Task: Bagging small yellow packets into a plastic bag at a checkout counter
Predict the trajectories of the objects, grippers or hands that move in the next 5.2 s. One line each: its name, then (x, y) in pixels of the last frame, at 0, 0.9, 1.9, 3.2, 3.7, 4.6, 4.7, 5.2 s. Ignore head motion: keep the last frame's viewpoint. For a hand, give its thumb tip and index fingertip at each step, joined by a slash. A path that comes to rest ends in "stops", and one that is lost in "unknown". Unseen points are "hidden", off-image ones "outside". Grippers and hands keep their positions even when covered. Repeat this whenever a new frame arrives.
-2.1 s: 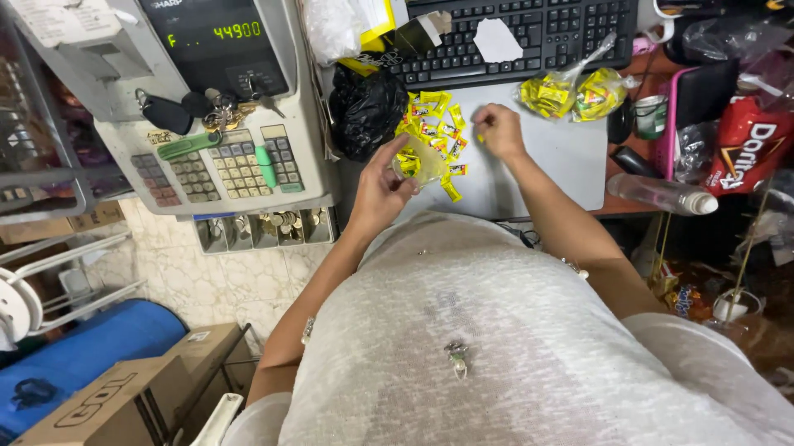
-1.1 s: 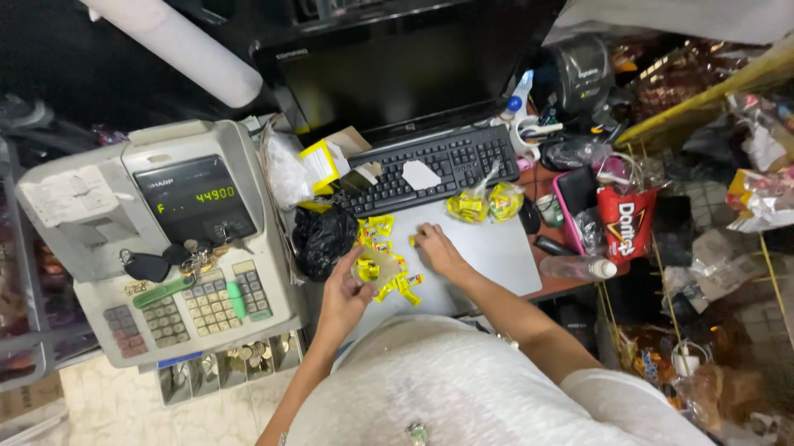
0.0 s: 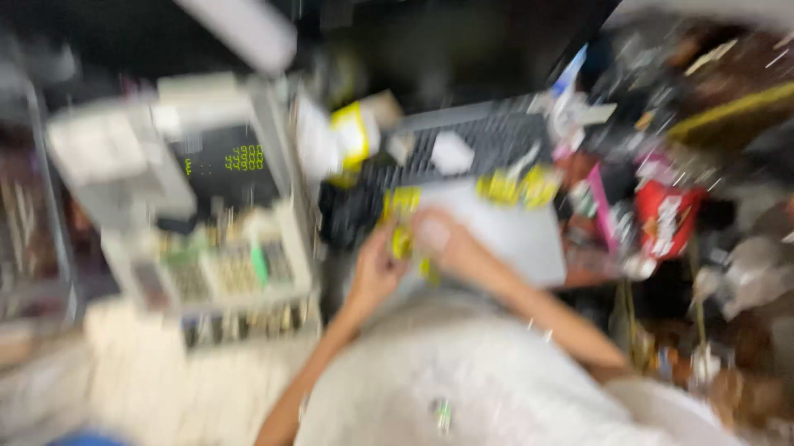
clear plastic bag of yellow packets: (399, 242) (397, 243) (385, 252) (398, 249) (402, 256) (361, 239) (373, 239) (425, 281)
left hand: (406, 259)/(398, 222) (389, 264)/(380, 225) (383, 270)/(373, 232) (403, 265)/(395, 224) (397, 261)/(400, 257) (389, 241)/(399, 247) (400, 250)/(408, 254) (403, 262)/(416, 264)
right hand: (424, 240)/(416, 227) (442, 219)/(445, 207) (468, 232)/(460, 231) (412, 249)/(422, 246) (404, 274)/(399, 240) (467, 255)/(461, 277) (471, 242)/(469, 251) (426, 267)/(419, 268)

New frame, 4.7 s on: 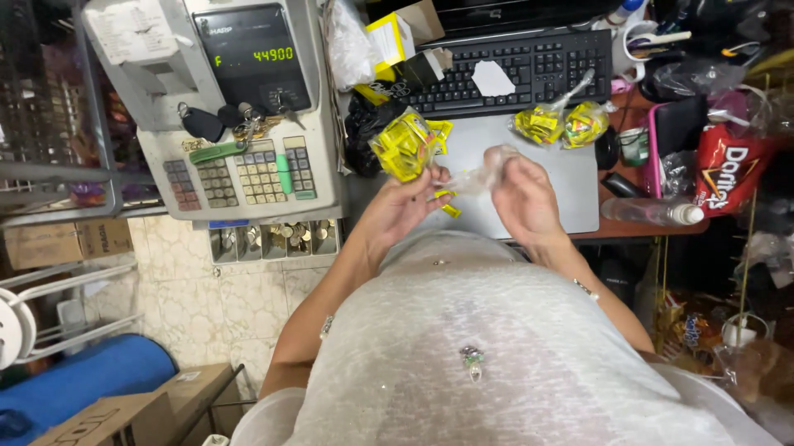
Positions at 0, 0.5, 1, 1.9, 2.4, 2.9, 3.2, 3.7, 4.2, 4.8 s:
clear plastic bag of yellow packets: (404, 146) (434, 200) (434, 196) (473, 203) (467, 129) stops
empty clear plastic bag: hidden hidden hidden hidden hidden hidden hidden (351, 11) (409, 98) (421, 193)
yellow cardboard box: (390, 42) (390, 42) (390, 42) (390, 42) (390, 42) (390, 42) (390, 42) (397, 31) (415, 65) (415, 65)
left hand: (430, 169)/(437, 174) (431, 184)/(444, 187) (435, 187)/(447, 184) (474, 199)/(471, 195) (373, 116)/(366, 97) (359, 81)/(358, 70) (357, 57)/(357, 60) (362, 63)/(358, 65) (352, 48)/(352, 35) (434, 169)/(417, 135)
right hand: (505, 162)/(502, 171) (455, 188)/(447, 190) (446, 201)/(456, 175) (504, 164)/(502, 175) (388, 96)/(388, 75) (377, 57)/(376, 55) (366, 59)/(361, 48) (382, 46)/(378, 53) (435, 78)/(449, 64) (429, 193)/(426, 169)

